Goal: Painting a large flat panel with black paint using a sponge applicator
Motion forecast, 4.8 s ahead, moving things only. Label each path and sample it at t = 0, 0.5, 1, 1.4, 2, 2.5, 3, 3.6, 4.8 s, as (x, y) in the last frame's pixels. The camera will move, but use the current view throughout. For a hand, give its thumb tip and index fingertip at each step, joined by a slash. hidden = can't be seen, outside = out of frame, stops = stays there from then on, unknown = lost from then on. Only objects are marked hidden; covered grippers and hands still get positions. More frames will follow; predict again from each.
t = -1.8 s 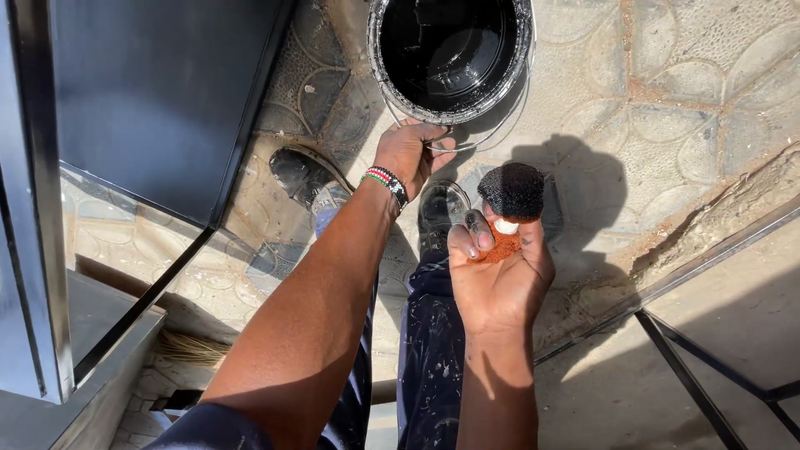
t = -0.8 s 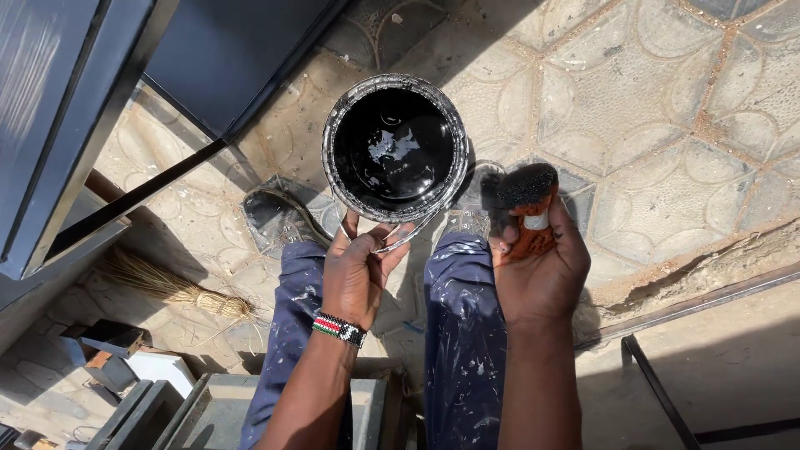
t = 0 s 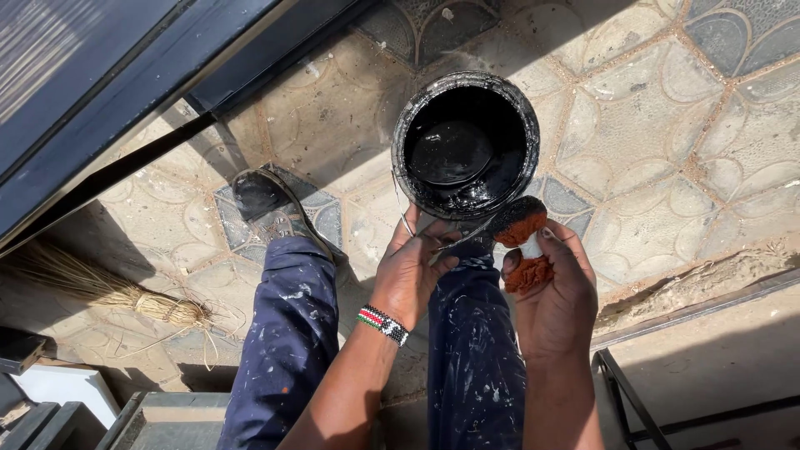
black paint bucket: (466, 145) (472, 145) (474, 164) stops
orange sponge applicator: (524, 243) (509, 249) (501, 251) (485, 262) (452, 143) (460, 148) (453, 191) (457, 216) outside
left hand: (435, 241)/(419, 195) (439, 243)/(426, 193) (423, 248)/(394, 243) (416, 257)/(420, 235) (390, 258)/(404, 221) (381, 255)/(394, 222) (381, 250)/(395, 222) (357, 256)/(370, 238) outside
right hand: (546, 231)/(542, 224) (532, 237)/(532, 231) (523, 245)/(515, 226) (476, 260)/(484, 235) (468, 154)/(462, 135) (463, 156)/(460, 143) (451, 179)/(450, 166) (459, 200)/(449, 189) outside

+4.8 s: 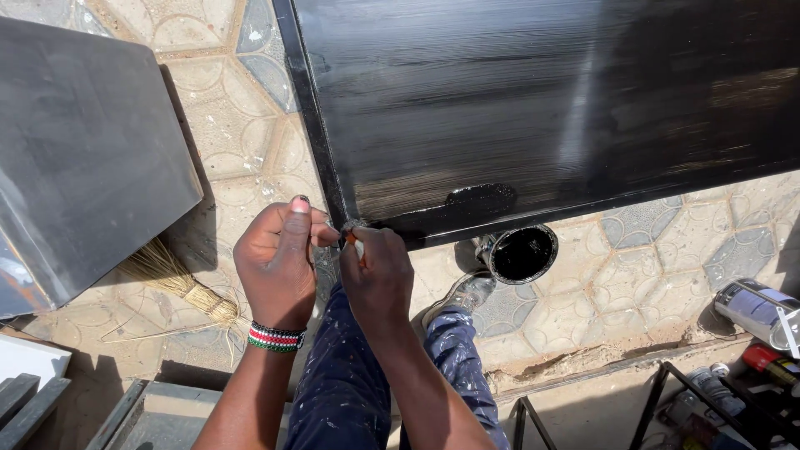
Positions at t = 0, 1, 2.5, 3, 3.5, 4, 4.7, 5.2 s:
orange sponge applicator: (355, 238) (643, 178) (581, 154) (603, 134) (367, 164) (354, 155) (239, 146) (507, 287)
left hand: (297, 200)/(318, 223) (308, 137)/(298, 108) (355, 86)/(330, 145) (309, 67)/(315, 116) (320, 61)/(317, 132) (248, 9)/(279, 14) (177, 154)/(214, 153) (482, 316)/(487, 336)
right hand: (350, 238)/(350, 231) (639, 173)/(646, 173) (585, 153)/(585, 147) (608, 135)/(608, 125) (373, 164)/(364, 159) (356, 155)/(350, 144) (221, 164)/(241, 144) (506, 286)/(504, 285)

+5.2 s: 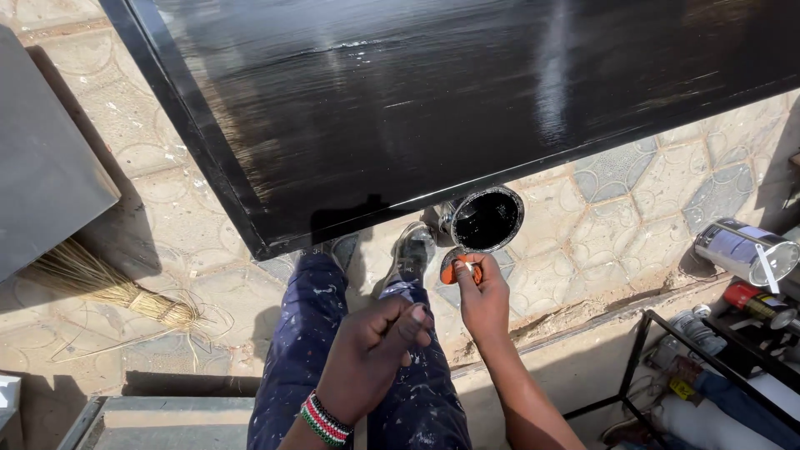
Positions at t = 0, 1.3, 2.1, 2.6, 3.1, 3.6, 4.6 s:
orange sponge applicator: (461, 267) (478, 219) (510, 243) (421, 139) (294, 82) (568, 7) (128, 45)
left hand: (420, 313)/(429, 334) (459, 222)/(459, 221) (442, 259)/(449, 271) (177, 188)/(182, 140) outside outside outside
right hand: (459, 267)/(458, 265) (481, 215)/(482, 205) (519, 231)/(509, 224) (434, 118)/(426, 107) (284, 87)/(285, 76) (569, 5)/outside (142, 53)/(122, 38)

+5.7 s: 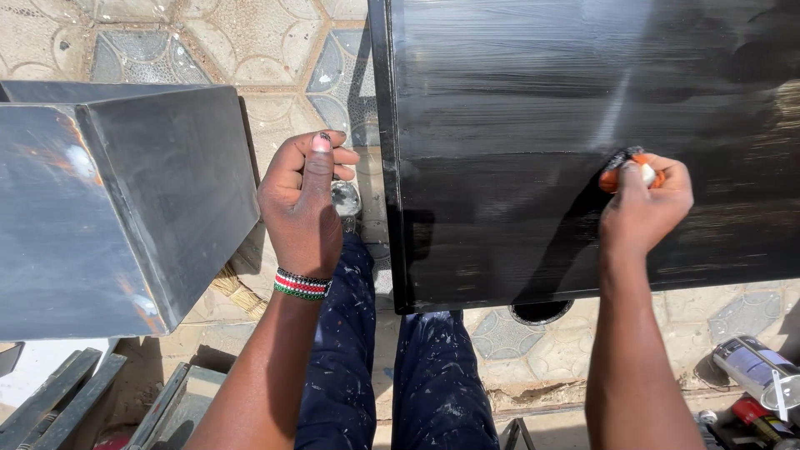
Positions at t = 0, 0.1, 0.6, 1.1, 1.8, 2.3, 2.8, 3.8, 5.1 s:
orange sponge applicator: (628, 171) (482, 169) (677, 150) (364, 151) (443, 142) (420, 154) outside (610, 337) (541, 276)
left hand: (319, 135)/(343, 141) (313, 135)/(337, 138) (340, 151)/(360, 150) (311, 121)/(336, 128) (319, 115)/(343, 123) outside/(316, 8) outside (636, 297)/(624, 300) (575, 286)/(564, 277)
right hand: (629, 167)/(639, 160) (479, 164)/(482, 159) (683, 150)/(685, 150) (357, 158)/(356, 161) (435, 135)/(437, 140) (423, 143)/(427, 150) outside (611, 339)/(614, 332) (549, 275)/(547, 275)

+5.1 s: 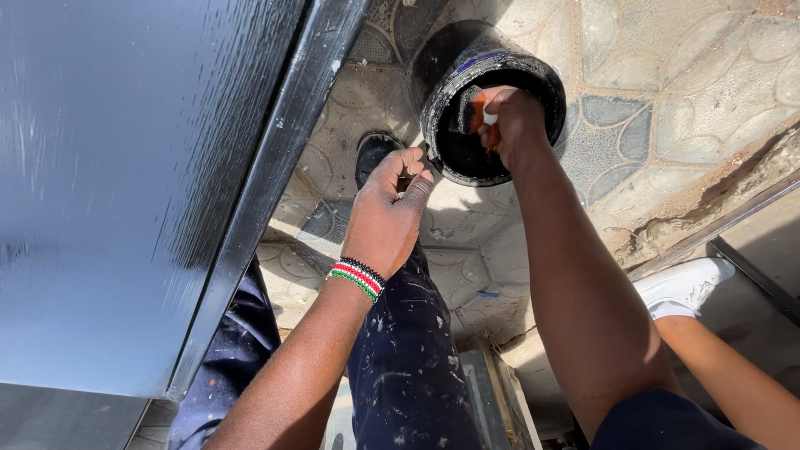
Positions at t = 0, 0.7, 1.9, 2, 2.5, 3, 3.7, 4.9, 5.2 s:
orange sponge applicator: (479, 117) (465, 154) outside outside outside outside outside hidden outside
left hand: (424, 172)/(417, 152) (395, 221)/(397, 200) outside outside outside outside outside outside outside
right hand: (489, 107)/(496, 103) (480, 137)/(462, 129) outside outside outside outside outside unknown

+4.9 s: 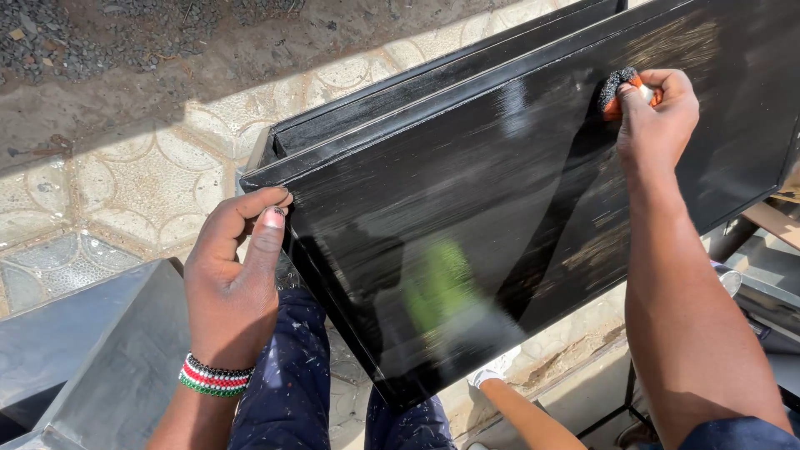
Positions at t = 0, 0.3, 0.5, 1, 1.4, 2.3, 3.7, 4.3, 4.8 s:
orange sponge applicator: (625, 95) (414, 190) (301, 238) (497, 181) (429, 373) (522, 273) (524, 293) (513, 274) (526, 292)
left hand: (276, 217)/(283, 200) (274, 209)/(285, 195) (265, 216)/(281, 202) (268, 265)/(277, 251) (464, 409)/(465, 389) (573, 328)/(554, 313) (556, 322)/(542, 309) (552, 323)/(539, 311) (550, 320)/(537, 307)
right hand: (627, 89)/(636, 82) (410, 188)/(408, 186) (300, 261)/(307, 258) (500, 177)/(500, 173) (440, 375)/(438, 362) (523, 273)/(523, 268) (531, 291)/(529, 284) (516, 273)/(515, 276) (530, 288)/(527, 288)

